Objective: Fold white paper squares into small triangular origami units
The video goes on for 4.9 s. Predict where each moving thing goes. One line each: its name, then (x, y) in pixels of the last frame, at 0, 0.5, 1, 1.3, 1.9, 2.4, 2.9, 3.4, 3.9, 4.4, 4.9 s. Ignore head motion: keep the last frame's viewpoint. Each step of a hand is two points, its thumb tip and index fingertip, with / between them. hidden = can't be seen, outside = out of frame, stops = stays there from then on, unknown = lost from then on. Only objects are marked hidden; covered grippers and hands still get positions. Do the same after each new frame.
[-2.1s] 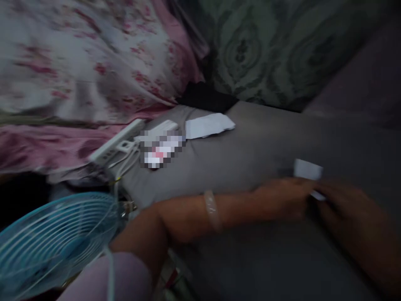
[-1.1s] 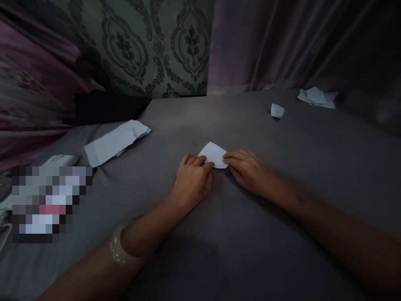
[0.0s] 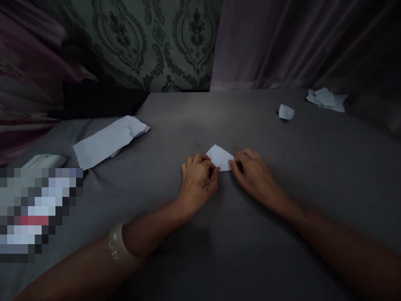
left hand: (216, 168)/(215, 172) (217, 168)/(214, 172) (215, 168)/(216, 168) (216, 168)/(221, 166) (205, 170)/(217, 169) (215, 170)/(215, 172) (214, 169)/(214, 173) (214, 171)/(220, 169) (214, 186)/(220, 177) (217, 171)/(216, 174) (212, 165)/(211, 153)
right hand: (233, 161)/(235, 168) (232, 161)/(235, 167) (231, 161)/(234, 167) (231, 161)/(234, 166) (234, 173)/(223, 172) (234, 172)/(226, 171) (227, 177)/(223, 168) (227, 178)/(223, 168) (225, 184)/(218, 167) (229, 179)/(232, 165) (236, 170)/(235, 165)

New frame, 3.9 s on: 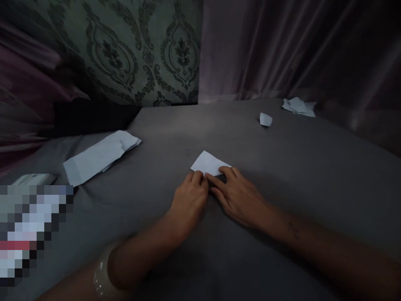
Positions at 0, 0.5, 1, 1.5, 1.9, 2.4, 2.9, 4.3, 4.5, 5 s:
small white folded paper: (209, 164) (209, 165) (211, 171) (213, 176) (216, 175) (220, 172) stops
left hand: (204, 191)/(209, 183) (206, 177)/(205, 179) (202, 172)/(200, 160) (208, 195)/(212, 181) (208, 191)/(216, 183) (219, 186)/(220, 188) (218, 177)/(217, 179) (212, 174)/(210, 167) (211, 173)/(210, 168) (212, 182)/(212, 176)
right hand: (214, 188)/(207, 172) (217, 184)/(220, 170) (223, 174)/(223, 170) (230, 178)/(215, 177) (236, 186)/(218, 185) (240, 193)/(222, 190) (241, 191)/(223, 187) (236, 188)/(217, 185) stops

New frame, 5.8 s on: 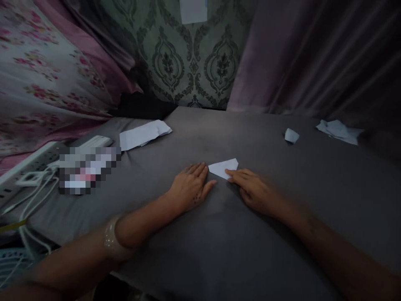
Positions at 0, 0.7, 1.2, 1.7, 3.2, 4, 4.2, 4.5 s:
left hand: (214, 181)/(209, 169) (215, 159)/(216, 163) (220, 160)/(221, 158) (221, 160)/(223, 161) (215, 169)/(215, 172) (217, 161)/(218, 157) (217, 161)/(218, 161) (221, 155)/(218, 157)
right hand: (243, 187)/(224, 176) (237, 184)/(225, 182) (224, 168)/(222, 166) (225, 167)/(227, 159) (231, 172)/(230, 164) (235, 165)/(233, 155) stops

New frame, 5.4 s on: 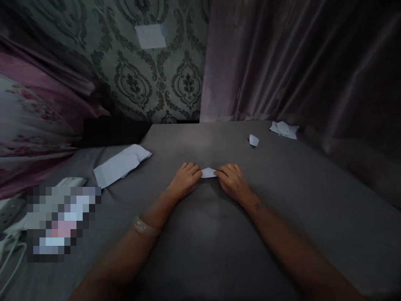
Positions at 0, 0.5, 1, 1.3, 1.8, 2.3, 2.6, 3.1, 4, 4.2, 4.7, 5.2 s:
left hand: (200, 176)/(200, 177) (200, 179)/(201, 181) (198, 176)/(197, 179) (198, 175)/(195, 180) (197, 175)/(194, 179) (198, 176)/(195, 179) (198, 176)/(195, 177) (199, 178)/(208, 179) (198, 182)/(204, 176) (197, 185)/(202, 177) (205, 183)/(206, 181) (206, 176)/(203, 176)
right hand: (218, 175)/(213, 175) (217, 180)/(215, 181) (219, 175)/(218, 179) (219, 175)/(218, 179) (218, 175)/(219, 180) (218, 176)/(220, 181) (218, 176)/(220, 180) (220, 175)/(217, 171) (199, 188)/(198, 181) (200, 188)/(199, 181) (220, 181)/(217, 183) (229, 166)/(224, 168)

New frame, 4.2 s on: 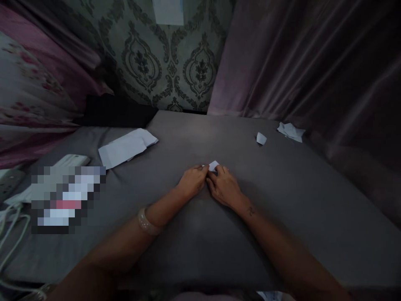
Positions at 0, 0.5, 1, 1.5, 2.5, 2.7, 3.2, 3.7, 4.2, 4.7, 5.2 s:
small white folded paper: (214, 166) (217, 168) (218, 164) (217, 166) (222, 167) (227, 163) (227, 170) stops
left hand: (204, 176)/(210, 169) (213, 175)/(212, 173) (213, 168)/(210, 168) (218, 172)/(216, 166) (220, 172)/(219, 166) (226, 165)/(226, 166) (227, 162)/(227, 162) (228, 164)/(227, 164) stops
right hand: (207, 179)/(206, 173) (228, 174)/(224, 177) (238, 161)/(231, 162) (229, 171)/(221, 169) (226, 164)/(222, 163) (236, 159)/(231, 157) (230, 168)/(226, 167) (233, 166)/(231, 164) (233, 166)/(230, 167) (233, 165)/(229, 166) (235, 167)/(229, 163)

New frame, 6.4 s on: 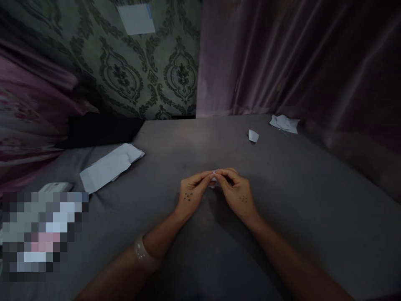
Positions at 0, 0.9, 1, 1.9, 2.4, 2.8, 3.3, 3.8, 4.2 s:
small white folded paper: (214, 180) (212, 190) (211, 190) (210, 192) (207, 193) (206, 194) (212, 192) stops
left hand: (214, 175)/(217, 172) (211, 171)/(213, 172) (212, 173)/(213, 173) (209, 177)/(208, 178) (209, 173)/(210, 175) stops
right hand: (217, 174)/(213, 175) (212, 178)/(216, 173) (212, 178)/(215, 172) (212, 180)/(209, 175) (218, 186)/(206, 173) (219, 187)/(204, 177) (214, 177)/(211, 179) stops

